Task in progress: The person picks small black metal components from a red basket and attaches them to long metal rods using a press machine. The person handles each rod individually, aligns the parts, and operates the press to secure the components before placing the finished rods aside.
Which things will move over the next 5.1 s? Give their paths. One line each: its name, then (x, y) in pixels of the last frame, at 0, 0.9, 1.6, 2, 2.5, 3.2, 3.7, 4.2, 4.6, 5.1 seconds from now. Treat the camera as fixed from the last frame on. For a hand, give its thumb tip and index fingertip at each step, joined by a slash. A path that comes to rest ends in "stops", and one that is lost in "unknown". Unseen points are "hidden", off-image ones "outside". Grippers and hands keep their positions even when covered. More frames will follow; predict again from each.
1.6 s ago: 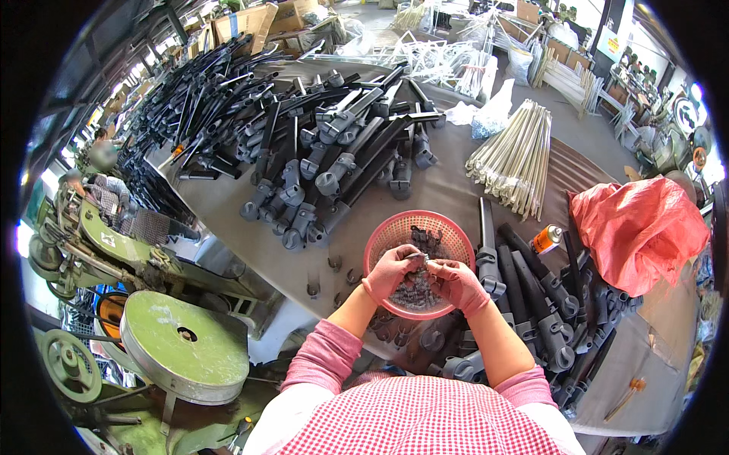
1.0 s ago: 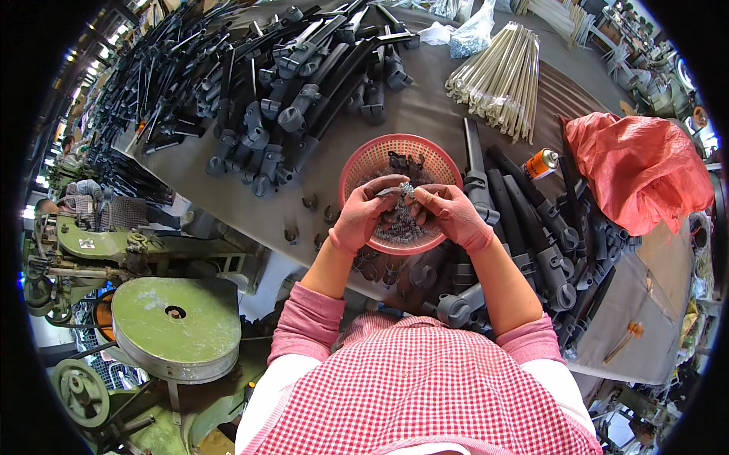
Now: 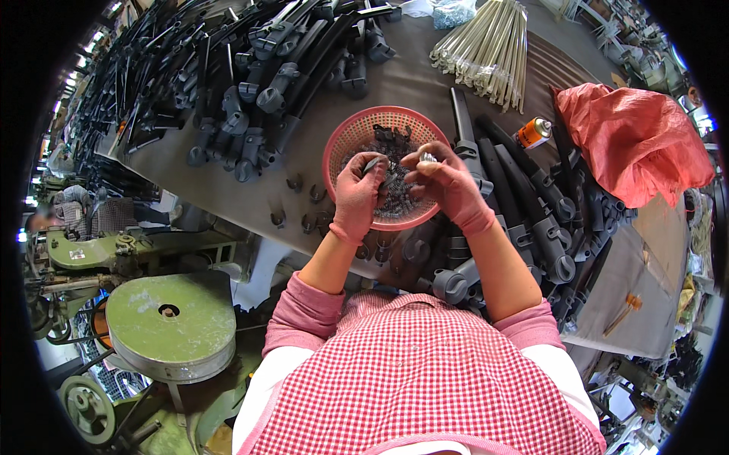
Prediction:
small black plastic lever: (371, 165) (394, 184) (348, 261) (311, 227) hidden hidden hidden hidden hidden hidden
small black plastic lever: hidden hidden hidden hidden hidden (388, 182) (388, 187) (389, 191) (370, 247) (300, 248)
left hand: (384, 163)/(387, 163) (386, 196)/(390, 187) (346, 271)/(349, 265) (321, 221)/(319, 217) (408, 148)/(401, 146) (397, 211)/(399, 192) (392, 206)/(392, 197) (384, 201)/(395, 194) (365, 258)/(365, 249) (310, 240)/(312, 236)
right hand: (422, 158)/(414, 152) (404, 191)/(402, 186) (353, 278)/(351, 262) (339, 263)/(336, 256) (412, 253)/(410, 253) (411, 207)/(406, 214) (413, 207)/(417, 203) (401, 202)/(401, 197) (379, 259)/(376, 249) (359, 272)/(360, 266)

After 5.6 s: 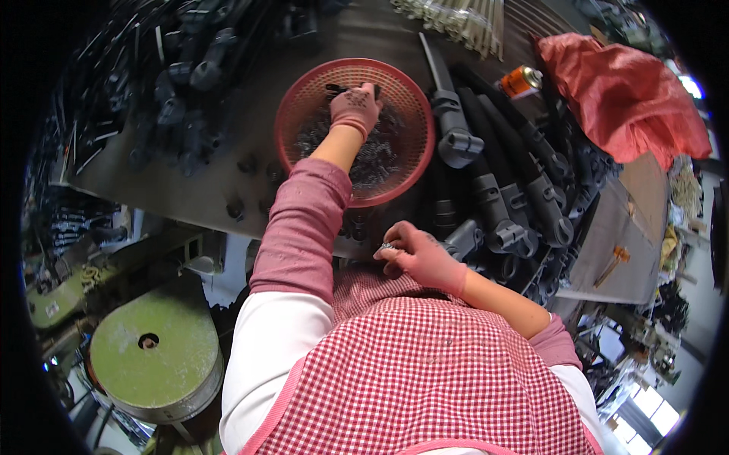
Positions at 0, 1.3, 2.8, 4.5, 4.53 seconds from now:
small black plastic lever: hidden (356, 167) (347, 271) hidden hidden
small metal coil spring: (385, 247) (385, 179) (354, 266) hidden hidden
left hand: (377, 103)/(367, 95) (373, 183)/(379, 173) (345, 270)/(346, 259) (334, 104)/(329, 103) (333, 101)/(328, 103)
right hand: (382, 253)/(384, 245) (411, 171)/(401, 165) (360, 269)/(356, 261) (385, 192)/(382, 195) (388, 184)/(381, 186)

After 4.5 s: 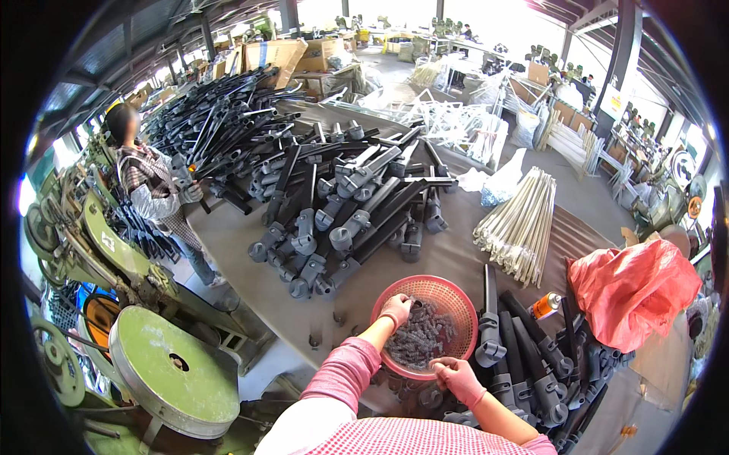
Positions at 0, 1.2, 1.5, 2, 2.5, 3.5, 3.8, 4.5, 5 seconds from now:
small black plastic lever: hidden (404, 346) (372, 400) hidden hidden hidden hidden hidden hidden
small black plastic lever: hidden hidden hidden hidden hidden (406, 332) (419, 345) (450, 386) (435, 373)
left hand: (414, 301)/(409, 300) (395, 352)/(402, 337) (371, 406)/(369, 401) (375, 404)/(369, 390) (407, 316)/(401, 308) (414, 339)/(418, 334) (429, 354)/(432, 349) (462, 391)/(462, 389) (450, 378)/(454, 372)
right hand: (435, 366)/(430, 367) (407, 363)/(407, 358) (426, 361)/(430, 352) (418, 355)/(416, 350) (422, 356)/(419, 355) (427, 338)/(421, 335) (442, 354)/(435, 351) (488, 391)/(480, 387) (462, 375)/(452, 376)

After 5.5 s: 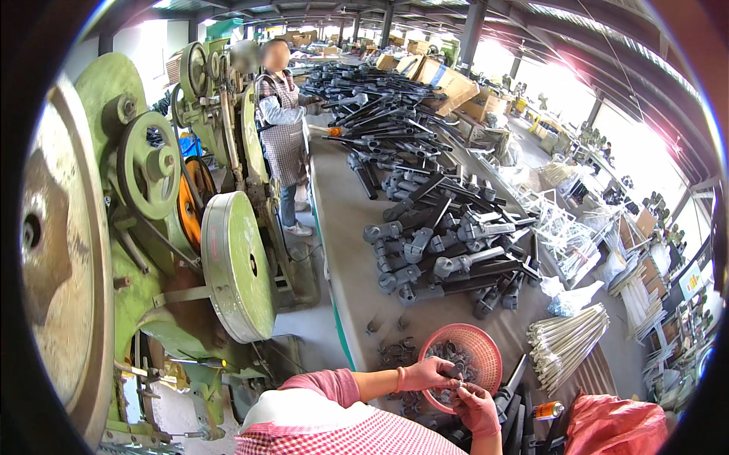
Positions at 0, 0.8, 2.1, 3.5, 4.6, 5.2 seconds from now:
small black plastic lever: (451, 371) (461, 373) (460, 396) (467, 390) (473, 349) hidden
small metal coil spring: hidden (473, 394) (477, 414) (478, 397) hidden hidden
left hand: (455, 385)/(459, 383) (463, 383)/(463, 385) (468, 400)/(464, 405) (459, 385)/(462, 387) (462, 350)/(471, 347) (366, 395)/(368, 388)
right hand: (462, 388)/(457, 387) (474, 396)/(473, 391) (476, 412)/(475, 413) (472, 393)/(468, 391) (468, 397)/(459, 396) (463, 415)/(457, 412)

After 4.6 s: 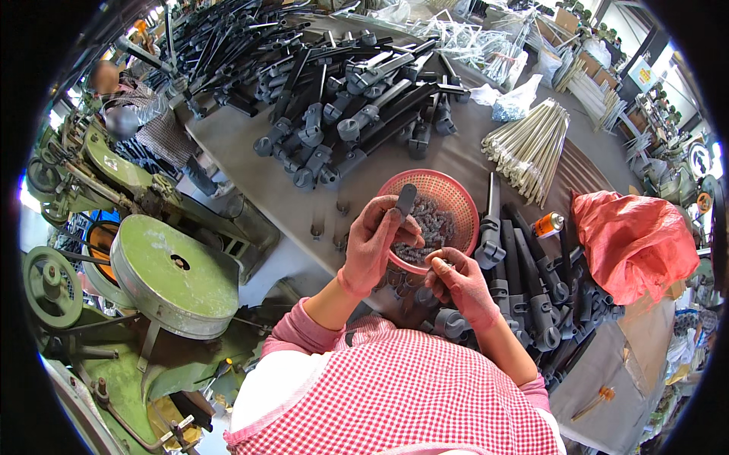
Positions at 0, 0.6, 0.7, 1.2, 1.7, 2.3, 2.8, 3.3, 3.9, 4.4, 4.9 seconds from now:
small black plastic lever: hidden hidden hidden hidden hidden hidden (455, 207) (428, 268) (380, 313) (386, 301) (389, 302)
left hand: (391, 211)/(402, 202) (357, 298)/(355, 290) (363, 289)/(361, 279) (359, 294)/(363, 277) (402, 210)/(400, 208) (399, 214)/(398, 211) (446, 215)/(453, 218) (423, 276)/(423, 277) (379, 319)/(378, 310) (386, 308)/(387, 294) (390, 308)/(394, 297)
right hand: (437, 258)/(429, 260) (448, 279)/(441, 277) (444, 277)/(437, 276) (472, 278)/(465, 279) (474, 289)/(468, 284) (455, 281)/(452, 281) (476, 229)/(475, 224) (435, 273)/(430, 272) (420, 318)/(413, 323) (461, 255)/(456, 254) (434, 267)/(429, 277)

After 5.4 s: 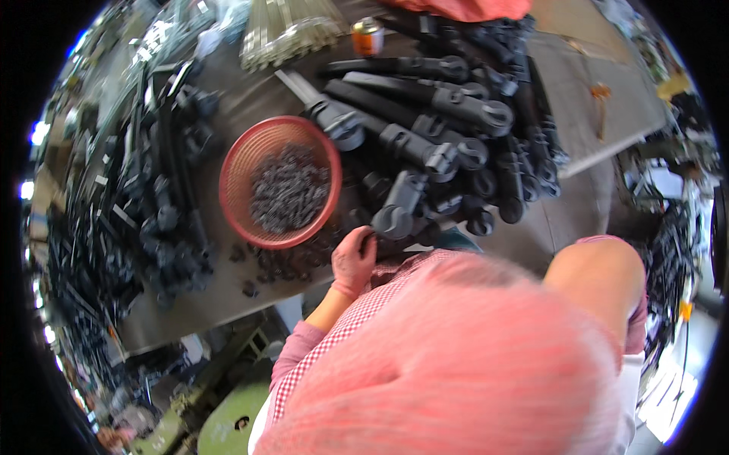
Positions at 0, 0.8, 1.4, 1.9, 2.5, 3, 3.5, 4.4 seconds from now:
small black plastic lever: hidden hidden hidden hidden hidden (376, 283) (394, 304) (419, 388)
black tube with gray joint: hidden (531, 108) (411, 199) (340, 364) (334, 358) (365, 371) (381, 385) (396, 422)
left hand: (373, 238)/(370, 230) (402, 257)/(391, 250) (410, 280)/(395, 247) (328, 364)/(332, 360) (320, 356)/(330, 353) (352, 375)/(359, 360) (392, 385)/(384, 366) (379, 436)/(381, 416)
right hand: outside/(400, 439) (538, 132)/(542, 125) (475, 250)/(456, 241) (364, 242)/(362, 238) (368, 247)/(365, 245) (389, 290)/(379, 277) (406, 300)/(396, 306) (426, 390)/(419, 390)

